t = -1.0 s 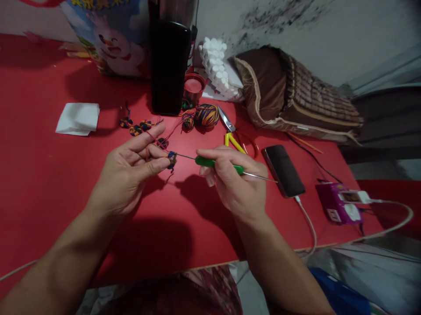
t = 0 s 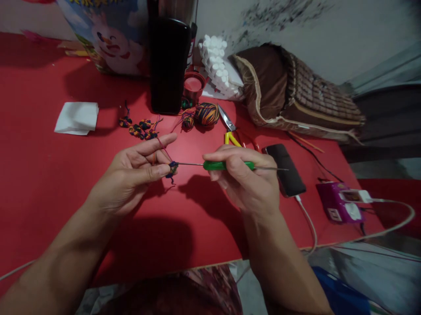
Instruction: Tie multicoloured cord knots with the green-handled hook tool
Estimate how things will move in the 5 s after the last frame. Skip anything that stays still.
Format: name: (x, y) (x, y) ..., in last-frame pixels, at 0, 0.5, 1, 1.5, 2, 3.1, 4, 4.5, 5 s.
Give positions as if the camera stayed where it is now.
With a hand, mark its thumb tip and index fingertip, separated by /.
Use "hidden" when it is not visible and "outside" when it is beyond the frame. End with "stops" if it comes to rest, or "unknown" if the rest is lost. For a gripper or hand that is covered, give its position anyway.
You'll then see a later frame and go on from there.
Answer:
green-handled hook tool: (228, 165) (201, 163) (199, 157) (192, 163) (196, 173) (220, 173) (218, 173) (200, 187) (183, 182)
small multicoloured knotted cord piece: (172, 169) (183, 167) (179, 159) (177, 165) (178, 167) (182, 185) (173, 170) (170, 162) (171, 163)
left hand: (178, 167)/(178, 136) (188, 165)/(176, 132) (182, 157)/(172, 133) (181, 160)/(168, 126) (186, 163)/(173, 135) (182, 182)/(184, 145) (180, 166)/(171, 138) (176, 160)/(167, 141) (174, 163)/(168, 142)
right hand: (226, 154)/(207, 154) (212, 150)/(192, 152) (208, 145)/(189, 147) (195, 161)/(182, 151) (192, 172)/(181, 157) (226, 147)/(209, 173) (219, 155)/(199, 170) (182, 186)/(173, 183) (169, 188)/(158, 169)

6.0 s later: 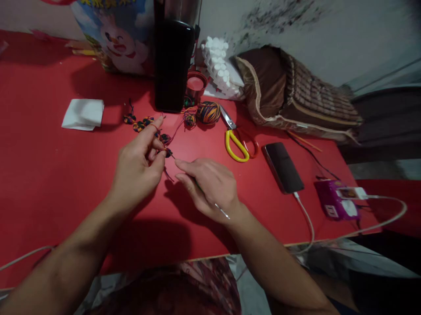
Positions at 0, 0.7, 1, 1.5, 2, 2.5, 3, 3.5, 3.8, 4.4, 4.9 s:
green-handled hook tool: (195, 181) (220, 165) (205, 158) (202, 154) (199, 157) (198, 154) (193, 166) (203, 161) (205, 160) (215, 160) (224, 164)
small multicoloured knotted cord piece: (168, 153) (183, 172) (186, 159) (182, 155) (183, 159) (182, 156) (176, 155) (175, 154) (174, 154) (171, 153) (173, 161)
left hand: (164, 154)/(168, 119) (187, 168)/(191, 132) (188, 160)/(180, 124) (183, 151)/(177, 127) (183, 156)/(177, 125) (185, 154)/(175, 124) (179, 151)/(168, 124) (177, 152)/(166, 120) (176, 151)/(166, 121) (181, 149)/(168, 117) (180, 156)/(178, 124)
right hand: (176, 177)/(172, 167) (215, 156)/(201, 161) (216, 146)/(196, 148) (211, 139)/(193, 145) (210, 145)/(191, 146) (208, 142)/(190, 146) (188, 165)/(181, 148) (205, 155)/(190, 147) (206, 155)/(191, 148) (213, 154)/(199, 147) (222, 154)/(208, 151)

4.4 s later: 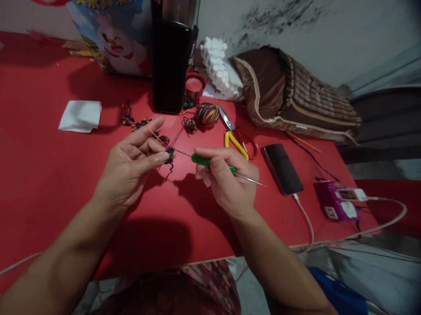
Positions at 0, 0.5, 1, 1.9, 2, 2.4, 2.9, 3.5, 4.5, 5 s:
green-handled hook tool: (213, 164) (223, 168) (227, 167) (201, 157) (198, 158) (196, 159) (201, 159) (197, 158) (198, 165) (205, 170)
small multicoloured knotted cord piece: (169, 157) (171, 164) (171, 169) (178, 156) (176, 157) (181, 161) (188, 169) (181, 164) (183, 167) (183, 167)
left hand: (178, 153)/(166, 120) (178, 160)/(176, 127) (177, 166)/(180, 133) (182, 153)/(168, 121) (180, 154)/(165, 121) (189, 159)/(169, 121) (193, 173)/(182, 125) (195, 178)/(184, 129) (186, 161)/(176, 131) (186, 158)/(179, 137)
right hand: (212, 157)/(197, 151) (220, 158)/(206, 155) (226, 156)/(208, 158) (212, 142)/(192, 148) (210, 144)/(191, 147) (210, 143)/(188, 147) (208, 134)/(189, 148) (207, 156)/(191, 150) (188, 162)/(182, 151) (187, 160)/(179, 153)

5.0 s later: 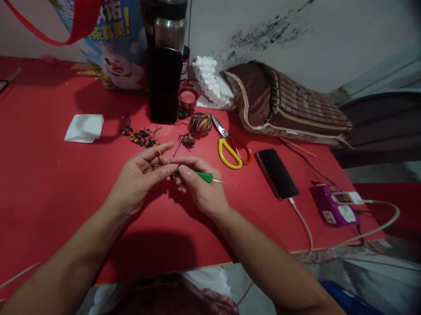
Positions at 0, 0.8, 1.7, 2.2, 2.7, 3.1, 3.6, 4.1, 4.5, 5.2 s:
green-handled hook tool: (195, 175) (195, 165) (182, 173) (189, 170) (193, 163) (191, 164) (195, 164) (205, 162) (206, 161) (208, 164)
small multicoloured knotted cord piece: (176, 173) (176, 164) (171, 164) (171, 179) (175, 166) (175, 171) (177, 180) (176, 182) (174, 177) (173, 173)
left hand: (178, 164)/(173, 145) (177, 166)/(168, 141) (175, 165)/(161, 136) (174, 184)/(178, 148) (175, 168)/(168, 140) (176, 172)/(170, 140) (179, 181)/(178, 148) (179, 184)/(179, 148) (177, 179)/(174, 145) (179, 171)/(171, 142)
right hand: (178, 167)/(171, 160) (187, 157)/(180, 154) (175, 170)/(169, 149) (184, 165)/(174, 166) (189, 154)/(180, 156) (188, 154)/(179, 157) (190, 147)/(183, 167) (202, 142)/(188, 167) (202, 145)/(190, 163) (202, 152)/(188, 161)

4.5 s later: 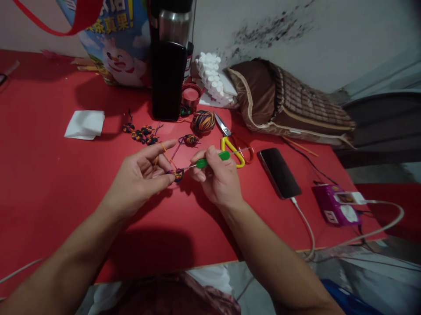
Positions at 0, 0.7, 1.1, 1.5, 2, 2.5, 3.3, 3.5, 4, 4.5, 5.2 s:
green-handled hook tool: (212, 159) (214, 162) (209, 172) (207, 175) (201, 175) (182, 182) (205, 177) (210, 173) (201, 168) (191, 163) (189, 169)
small multicoloured knotted cord piece: (178, 175) (176, 171) (174, 167) (175, 168) (172, 167) (167, 163) (166, 169) (165, 178) (177, 171) (174, 164) (171, 170)
left hand: (181, 177)/(178, 142) (183, 169)/(175, 139) (179, 163)/(169, 137) (179, 165)/(170, 137) (177, 165)/(168, 139) (171, 162)/(165, 135) (168, 167)/(176, 135) (171, 175)/(180, 140) (181, 167)/(180, 137) (176, 160)/(170, 139) (178, 168)/(170, 138)
right hand: (208, 142)/(195, 161) (208, 149)/(192, 159) (195, 163)/(180, 164) (192, 165)/(179, 163) (186, 168)/(172, 166) (169, 181)/(162, 166) (190, 171)/(179, 169) (194, 167)/(186, 167) (199, 157)/(185, 157) (192, 153)/(180, 156) (189, 161)/(175, 162)

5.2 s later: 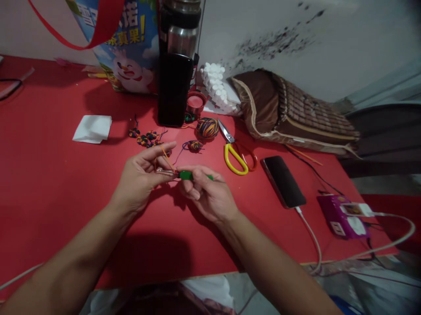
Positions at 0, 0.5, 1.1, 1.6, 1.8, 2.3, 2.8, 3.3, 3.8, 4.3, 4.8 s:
green-handled hook tool: (194, 176) (194, 168) (202, 175) (192, 168) (193, 168) (191, 180) (204, 176) (218, 176) (224, 179) (198, 169) (196, 166)
small multicoloured knotted cord piece: (176, 176) (181, 172) (181, 175) (180, 169) (179, 169) (177, 172) (174, 171) (176, 177) (176, 188) (181, 172) (178, 169)
left hand: (183, 174)/(176, 144) (186, 174)/(175, 142) (187, 172)/(177, 137) (185, 168)/(173, 137) (185, 167)/(170, 133) (185, 172)/(174, 141) (181, 170)/(171, 137) (184, 182)/(177, 144) (182, 191)/(188, 156) (187, 173)/(176, 141) (184, 167)/(171, 135)
right hand: (194, 168)/(181, 168) (195, 161)/(184, 159) (198, 166)/(183, 169) (195, 161)/(187, 157) (195, 163)/(185, 161) (185, 181)/(177, 162) (199, 175)/(192, 164) (213, 173)/(202, 167) (219, 173)/(207, 173) (200, 164)/(189, 162) (197, 162)/(190, 160)

